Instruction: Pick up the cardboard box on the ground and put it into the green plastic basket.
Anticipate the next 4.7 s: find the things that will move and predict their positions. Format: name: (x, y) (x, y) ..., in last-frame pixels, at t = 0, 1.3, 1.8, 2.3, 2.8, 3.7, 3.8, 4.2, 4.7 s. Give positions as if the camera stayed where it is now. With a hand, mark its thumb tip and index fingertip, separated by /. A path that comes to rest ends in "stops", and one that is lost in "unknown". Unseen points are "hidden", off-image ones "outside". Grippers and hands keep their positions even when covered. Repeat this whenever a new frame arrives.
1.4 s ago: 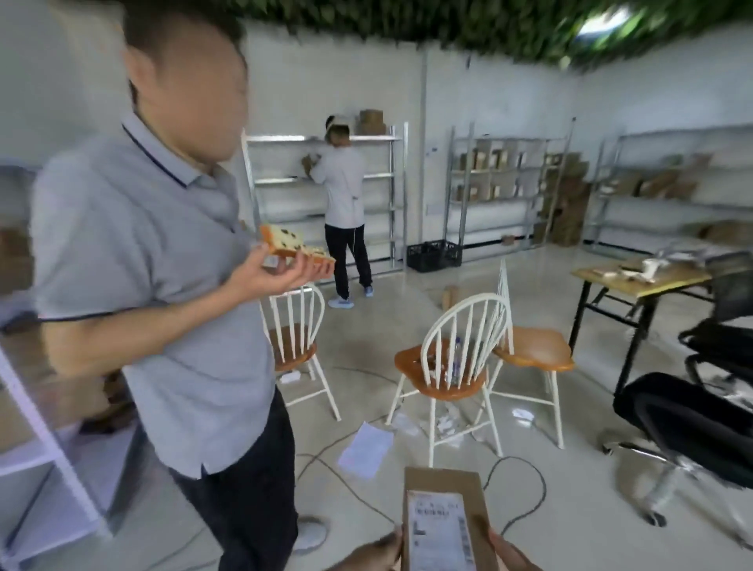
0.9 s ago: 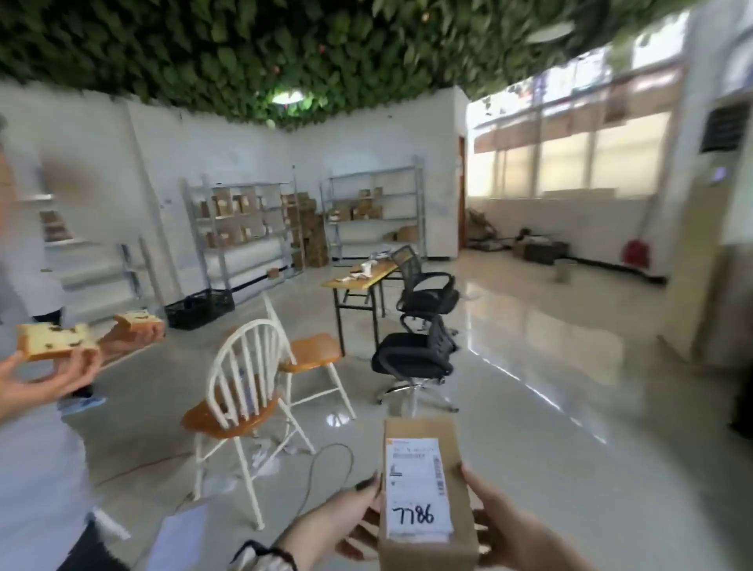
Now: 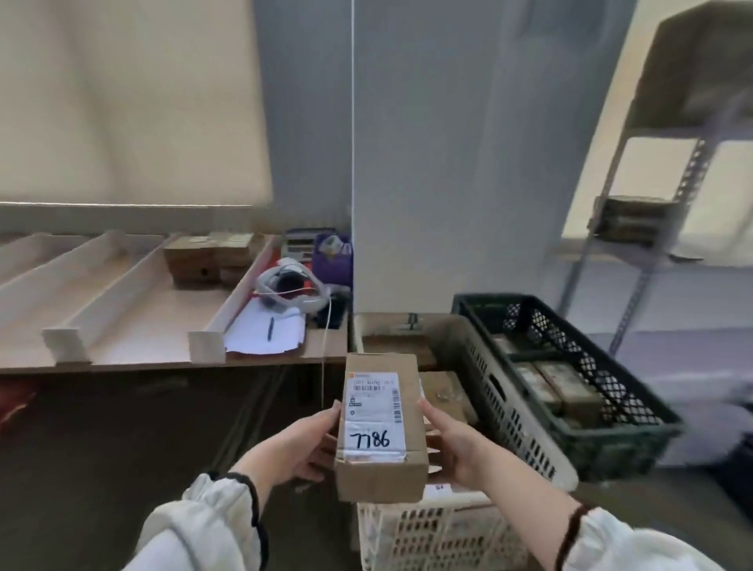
small cardboard box with white label marked 7786: (380, 421) (470, 322) (540, 301) (529, 348) (527, 351) (530, 344) stops
left hand: (341, 401)/(354, 437) (448, 316)/(451, 328) (521, 298)/(525, 307) (515, 342)/(515, 343) (513, 348)/(513, 346) (534, 296)/(526, 300) (534, 295)/(526, 298) (534, 335)/(526, 338) (534, 390)/(533, 392)
right hand: (413, 401)/(401, 425) (486, 314)/(481, 326) (553, 297)/(553, 304) (537, 346)/(534, 352) (536, 350)/(534, 355) (546, 293)/(541, 296) (546, 293)/(542, 296) (570, 330)/(564, 333) (584, 390)/(590, 394)

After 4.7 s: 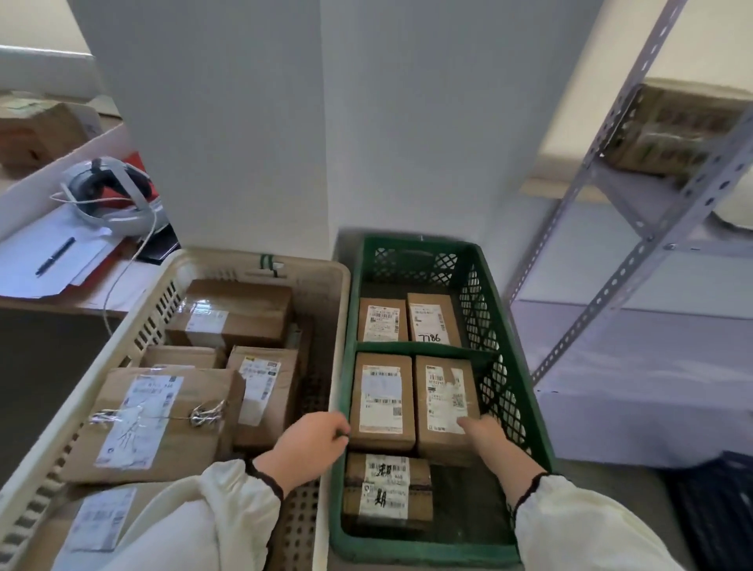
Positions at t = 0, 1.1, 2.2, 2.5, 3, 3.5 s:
left hand: (345, 431)/(350, 430) (340, 392)/(350, 363) (138, 385)/(148, 366) (124, 389)/(135, 360) (128, 467)/(139, 423) (113, 494)/(123, 456)
right hand: (460, 421)/(474, 423) (394, 417)/(399, 410) (260, 407)/(252, 424) (246, 412)/(248, 419) (239, 502)/(245, 516) (220, 526)/(200, 544)

